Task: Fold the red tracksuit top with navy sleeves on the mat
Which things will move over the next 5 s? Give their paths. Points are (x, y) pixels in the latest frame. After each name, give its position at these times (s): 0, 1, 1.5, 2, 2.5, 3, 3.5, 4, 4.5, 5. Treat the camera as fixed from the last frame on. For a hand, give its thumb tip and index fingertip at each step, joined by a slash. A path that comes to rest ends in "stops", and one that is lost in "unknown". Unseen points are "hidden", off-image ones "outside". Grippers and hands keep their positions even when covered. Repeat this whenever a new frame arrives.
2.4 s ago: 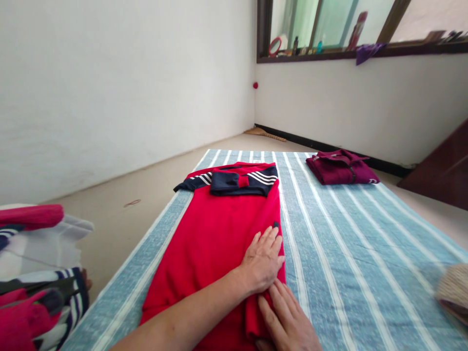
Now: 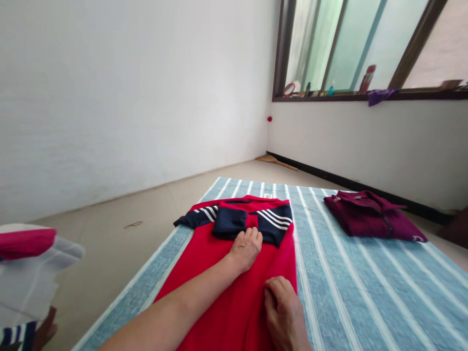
red tracksuit top with navy sleeves: (234, 271) (238, 261) (234, 260) (234, 252) (236, 247) (240, 246) (240, 247) (237, 248) (237, 248) (236, 255)
left hand: (252, 244)/(260, 242) (270, 231)/(273, 233) (290, 247)/(294, 250) (293, 257)/(291, 246) (280, 244)/(284, 237) (243, 217)/(247, 219) (238, 218)/(241, 221) (292, 234)/(288, 222) (293, 236)/(286, 222) (286, 249)/(279, 231)
right hand: (269, 290)/(262, 294) (266, 294)/(258, 291) (262, 298)/(253, 286) (300, 217)/(292, 210) (284, 201)/(283, 202) (281, 202)/(283, 205) (281, 205)/(285, 205) (280, 203)/(283, 200) (283, 204)/(280, 203) (276, 213)/(275, 209)

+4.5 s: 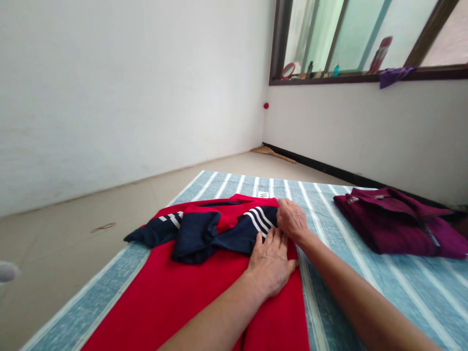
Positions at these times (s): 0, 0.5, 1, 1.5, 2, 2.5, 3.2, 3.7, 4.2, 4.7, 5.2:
red tracksuit top with navy sleeves: (218, 273) (215, 288) (204, 343) outside outside outside outside outside outside (209, 283) (213, 274)
left hand: (299, 258)/(288, 234) (289, 280)/(277, 248) outside/(292, 322) unknown
right hand: (283, 208)/(279, 206) (273, 221)/(272, 214) (261, 247)/(267, 231) (257, 309)/(267, 273) outside/(253, 338) outside unknown

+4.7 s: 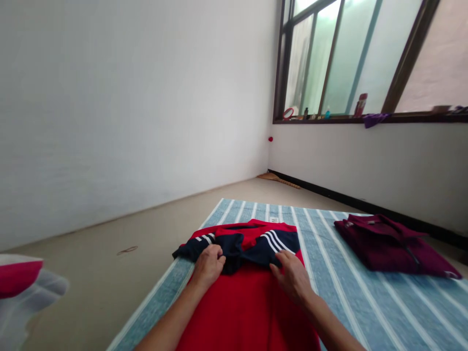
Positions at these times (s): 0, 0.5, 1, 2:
red tracksuit top with navy sleeves: (241, 288) (245, 279) (240, 282) (240, 286)
left hand: (221, 258)/(222, 260) (195, 241)/(193, 239) (203, 255)/(199, 248) (286, 281)/(282, 280)
right hand: (273, 266)/(272, 262) (274, 264)/(271, 269) (275, 236)/(279, 229) unknown

